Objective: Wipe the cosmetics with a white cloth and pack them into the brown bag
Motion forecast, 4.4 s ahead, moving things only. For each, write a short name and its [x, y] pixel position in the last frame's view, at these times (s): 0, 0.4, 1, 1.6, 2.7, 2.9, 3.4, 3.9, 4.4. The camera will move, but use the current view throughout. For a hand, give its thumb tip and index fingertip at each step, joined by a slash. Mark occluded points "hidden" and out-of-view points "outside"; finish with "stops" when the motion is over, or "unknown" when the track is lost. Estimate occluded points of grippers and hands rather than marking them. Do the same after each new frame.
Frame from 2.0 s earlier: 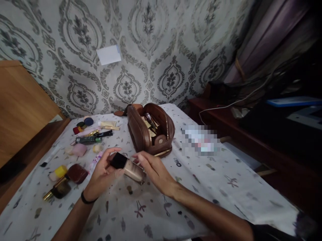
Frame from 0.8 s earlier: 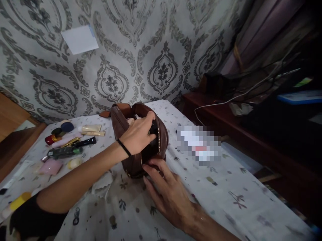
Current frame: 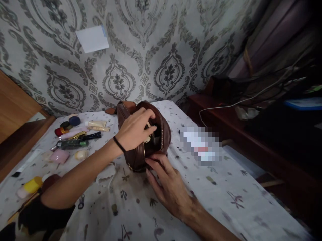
dark red bottle with white cap: [51, 182] [51, 182] [51, 182] [51, 182] [77, 169] [96, 169] [98, 157] [108, 159] [113, 157]
white cloth: [106, 175] [107, 172] [109, 167] [70, 163] [50, 168] [78, 170] [86, 176] [90, 174] [96, 185]
left hand: [153, 127]/[153, 120] [118, 163]/[120, 154] [111, 172]/[114, 164] [69, 163]/[76, 157] [43, 160]/[41, 155] [78, 170]/[82, 162] [83, 176]/[87, 170] [87, 176]/[93, 168] [94, 185]/[100, 183]
right hand: [150, 170]/[143, 160] [149, 169]/[143, 159] [142, 177]/[132, 169] [85, 199]/[78, 205] [76, 169]/[71, 171] [94, 167]/[88, 171] [100, 163]/[97, 164] [106, 157]/[100, 157] [109, 155]/[105, 158]

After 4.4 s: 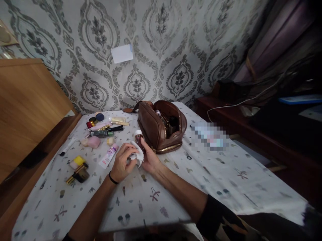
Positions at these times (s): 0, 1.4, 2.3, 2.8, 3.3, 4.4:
dark red bottle with white cap: [140, 142] [139, 141] [139, 141] [140, 143] [132, 154] [169, 110]
white cloth: [136, 155] [136, 158] [137, 158] [127, 148] [127, 143] [127, 143]
left hand: [133, 156]/[139, 153] [130, 155]/[135, 152] [131, 154]/[134, 157] [123, 153]/[130, 145] [126, 147]/[125, 142] [168, 105]/[164, 100]
right hand: [140, 138]/[136, 141] [142, 137]/[138, 138] [141, 140]/[134, 140] [143, 141]/[136, 142] [138, 143]/[129, 153] [178, 141]/[173, 139]

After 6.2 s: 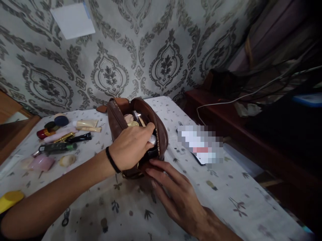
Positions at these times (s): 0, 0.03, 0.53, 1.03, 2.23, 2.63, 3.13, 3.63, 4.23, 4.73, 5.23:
white cloth: [81, 169] [81, 169] [81, 169] [81, 169] [87, 172] [81, 192] [89, 180] [87, 186] [57, 175] [65, 173] [62, 179]
pink and white tube: [59, 187] [59, 187] [59, 187] [59, 187] [59, 187] [59, 187] [59, 187] [59, 187] hidden hidden [69, 181]
left hand: [148, 142]/[150, 138] [148, 142]/[150, 138] [146, 144]/[145, 138] [105, 196]/[112, 198] [93, 187]/[93, 190] [94, 186]/[94, 183] [90, 182]/[90, 179] [91, 185]/[91, 181] [64, 172]/[61, 167] [73, 174]/[65, 172] [73, 178]/[68, 171]
right hand: [156, 180]/[145, 171] [156, 180]/[145, 171] [157, 179]/[144, 170] [159, 177]/[148, 165] [100, 195]/[82, 201] [82, 206]/[71, 212] [88, 177]/[92, 173] [94, 185]/[94, 185] [83, 181]/[82, 180] [83, 187]/[78, 190] [86, 187]/[76, 190]

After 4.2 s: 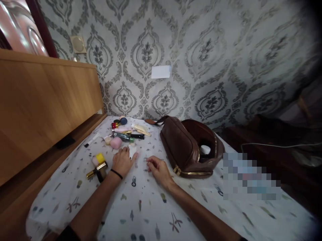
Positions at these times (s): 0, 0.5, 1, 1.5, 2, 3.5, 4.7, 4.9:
white cloth: [131, 152] [133, 153] [133, 155] [141, 158] [141, 161] [96, 135] [117, 173] [100, 158]
small jar with yellow lid: [98, 159] [98, 159] [98, 159] [98, 159] [98, 159] [105, 140] [158, 162] [159, 161]
gold and black cosmetic tube: [97, 170] [97, 170] [97, 170] [97, 170] [97, 170] hidden hidden [108, 161]
pink and white tube: hidden hidden [146, 158] [163, 160] [155, 166] [160, 164] stops
left hand: [135, 152]/[129, 149] [137, 157]/[130, 154] [142, 158]/[135, 153] [147, 162]/[147, 156] [141, 165]/[144, 158] [104, 134]/[103, 134] [112, 170]/[118, 161] [103, 161]/[106, 156]
right hand: [148, 163]/[146, 163] [149, 166]/[145, 168] [151, 168]/[146, 166] [151, 166]/[148, 159] [150, 165]/[147, 158] [151, 166]/[146, 163] [153, 163]/[151, 153] [153, 163]/[152, 154]

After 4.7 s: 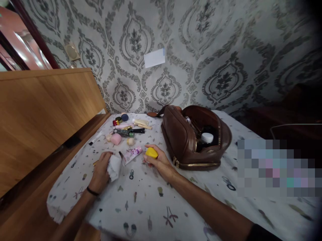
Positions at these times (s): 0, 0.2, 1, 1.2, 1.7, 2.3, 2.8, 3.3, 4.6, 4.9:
white cloth: [114, 167] [99, 154] [106, 158] [108, 159] [120, 157] [128, 154] [133, 156] [149, 150] [142, 151] [141, 152]
gold and black cosmetic tube: hidden [107, 157] hidden hidden hidden [109, 146] stops
left hand: [108, 164]/[114, 156] [100, 157]/[103, 151] unknown
right hand: [143, 155]/[145, 146] [143, 156]/[145, 147] [142, 156]/[144, 147] [142, 156]/[144, 148] [142, 157]/[145, 148] [143, 156]/[145, 147] [143, 156]/[146, 146] [145, 161]/[150, 143] [142, 161]/[143, 153] [144, 162]/[143, 154]

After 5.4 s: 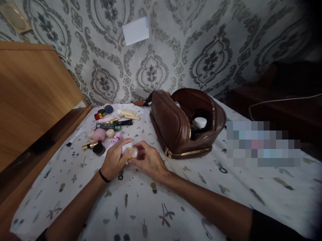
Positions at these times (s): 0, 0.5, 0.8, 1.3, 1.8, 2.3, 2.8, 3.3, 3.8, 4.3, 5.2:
white cloth: [127, 149] [130, 152] [127, 149] [120, 144] [123, 144] [122, 145] [130, 146] [128, 148] [131, 155] [121, 173] [121, 173]
small jar with yellow lid: [133, 152] [135, 152] [132, 151] [127, 156] [129, 146] [132, 145] [137, 144] [133, 152] [142, 142] [140, 147] [199, 117]
left hand: [131, 148]/[134, 141] [137, 156]/[136, 140] [134, 151]/[132, 145] [124, 139]/[124, 148] [135, 151]/[128, 139] [129, 147]/[127, 147] [129, 148]/[129, 133] [126, 147]/[129, 146] [136, 157]/[127, 156] [140, 152]/[142, 139] [202, 119]/[194, 113]
right hand: [129, 160]/[133, 150] [136, 141]/[137, 152] [130, 148]/[134, 153] [129, 159]/[129, 147] [135, 147]/[136, 146] [131, 155]/[130, 145] [136, 146]/[135, 141] [133, 150]/[131, 149] [136, 145]/[142, 137] [132, 158]/[139, 131] [222, 152]/[208, 143]

